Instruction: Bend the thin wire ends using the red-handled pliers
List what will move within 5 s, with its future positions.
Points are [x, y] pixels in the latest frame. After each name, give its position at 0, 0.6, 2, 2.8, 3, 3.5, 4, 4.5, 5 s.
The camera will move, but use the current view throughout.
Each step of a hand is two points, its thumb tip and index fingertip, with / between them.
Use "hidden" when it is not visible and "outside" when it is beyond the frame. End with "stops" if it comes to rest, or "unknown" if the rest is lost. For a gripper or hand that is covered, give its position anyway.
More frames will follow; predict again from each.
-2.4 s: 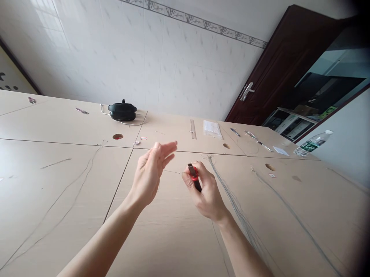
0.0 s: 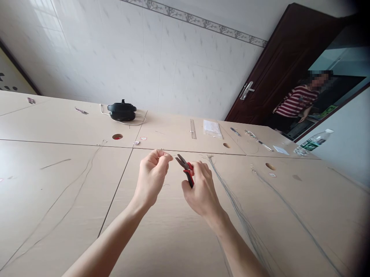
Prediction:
red-handled pliers: [187, 169] [187, 168] [191, 167] [192, 167] [192, 166] [192, 166] [191, 168] [200, 164] [199, 167]
thin wire: [172, 159] [178, 161] [186, 165] [188, 167] [188, 167] [188, 167] [184, 163] [185, 163] [187, 168]
left hand: [168, 157]/[167, 163] [178, 160]/[177, 169] [186, 162]/[186, 171] [180, 165]/[185, 170] [180, 165]/[186, 170] [181, 166]/[185, 171] [183, 162]/[181, 169] [183, 161]/[181, 169] [186, 166]/[182, 174]
right hand: [189, 181]/[185, 172] [189, 181]/[186, 176] [192, 177]/[190, 175] [193, 176]/[192, 176] [193, 176]/[192, 175] [191, 175]/[190, 175] [193, 178]/[192, 178] [191, 170]/[189, 167] [190, 168]/[190, 172]

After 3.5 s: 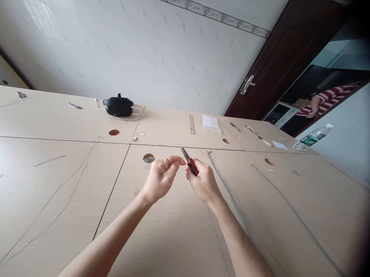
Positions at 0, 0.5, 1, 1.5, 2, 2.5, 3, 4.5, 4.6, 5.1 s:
red-handled pliers: [190, 162] [189, 165] [198, 160] [198, 164] [204, 161] [203, 162] [200, 165] stops
thin wire: [186, 164] [181, 159] [182, 159] [185, 165] [172, 160] [174, 161] [183, 170] stops
left hand: [178, 163]/[183, 167] [180, 159]/[178, 166] [181, 158]/[178, 165] [183, 163]/[180, 171] [163, 147]/[172, 141] [168, 152]/[168, 146] [185, 165]/[188, 171] stops
right hand: [189, 172]/[188, 172] [191, 175]/[190, 175] [189, 167]/[187, 164] [188, 165]/[188, 169] [195, 161]/[197, 166] [194, 162]/[195, 169] [190, 165]/[192, 171] stops

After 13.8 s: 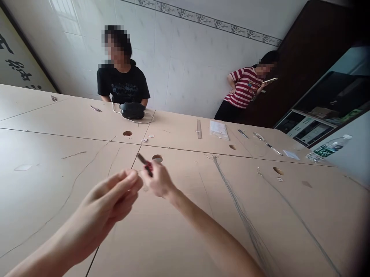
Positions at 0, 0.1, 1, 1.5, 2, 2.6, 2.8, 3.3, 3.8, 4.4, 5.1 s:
red-handled pliers: [146, 165] [175, 170] [211, 153] [196, 150] [195, 152] [196, 154] [195, 156] [196, 154] [195, 155] [195, 157] [194, 158]
thin wire: [139, 177] [155, 172] [179, 161] [183, 151] [184, 156] stops
left hand: [142, 177]/[137, 193] [154, 172]/[145, 189] [179, 159]/[173, 169] [175, 151]/[177, 155] [174, 156]/[178, 158] [182, 155]/[182, 159] [182, 155]/[181, 161] [183, 155]/[180, 160] [180, 156]/[180, 161] stops
right hand: [144, 171]/[143, 169] [175, 174]/[172, 171] [204, 155]/[203, 157] [187, 149]/[189, 157] [185, 153]/[188, 160] [187, 155]/[191, 162] [188, 157]/[189, 161] [187, 155]/[190, 161] [187, 156]/[189, 162] [187, 157]/[189, 163] [189, 160]/[190, 163]

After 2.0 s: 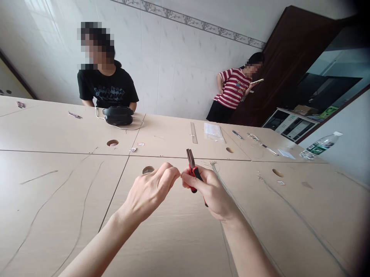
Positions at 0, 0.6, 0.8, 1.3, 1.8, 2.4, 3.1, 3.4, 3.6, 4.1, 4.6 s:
red-handled pliers: [194, 171] [196, 174] [195, 177] [197, 175] [196, 177] [195, 179] [194, 180] [194, 180] [194, 180] [194, 182] [190, 181]
left hand: [168, 176]/[174, 179] [178, 176]/[178, 180] [178, 177]/[178, 183] [180, 177]/[176, 183] [175, 178]/[176, 185] [174, 178]/[176, 186] [176, 177]/[176, 186] [176, 178]/[175, 187] [175, 177]/[173, 187] [178, 184]/[179, 187] [177, 176]/[175, 187]
right hand: [182, 174]/[186, 182] [185, 177]/[190, 186] [186, 179]/[188, 185] [185, 177]/[189, 186] [185, 179]/[188, 188] [186, 180]/[189, 188] [187, 182]/[189, 187] [187, 184]/[190, 187] stops

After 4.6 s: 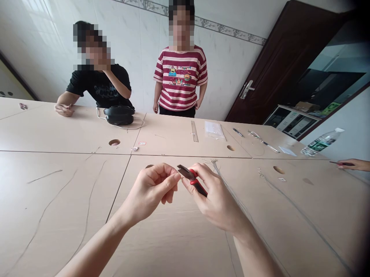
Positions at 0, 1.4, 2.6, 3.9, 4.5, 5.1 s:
red-handled pliers: [193, 178] [196, 173] [197, 176] [205, 176] [221, 187] [212, 179]
left hand: [179, 173]/[177, 184] [179, 183]/[178, 184] [179, 180]/[183, 183] [179, 176]/[187, 171] [77, 130]/[64, 115] [163, 151]/[175, 158]
right hand: [188, 182]/[191, 186] [185, 178]/[191, 188] [186, 177]/[190, 185] [197, 177]/[198, 180] [206, 183]/[210, 190] [202, 178]/[204, 183]

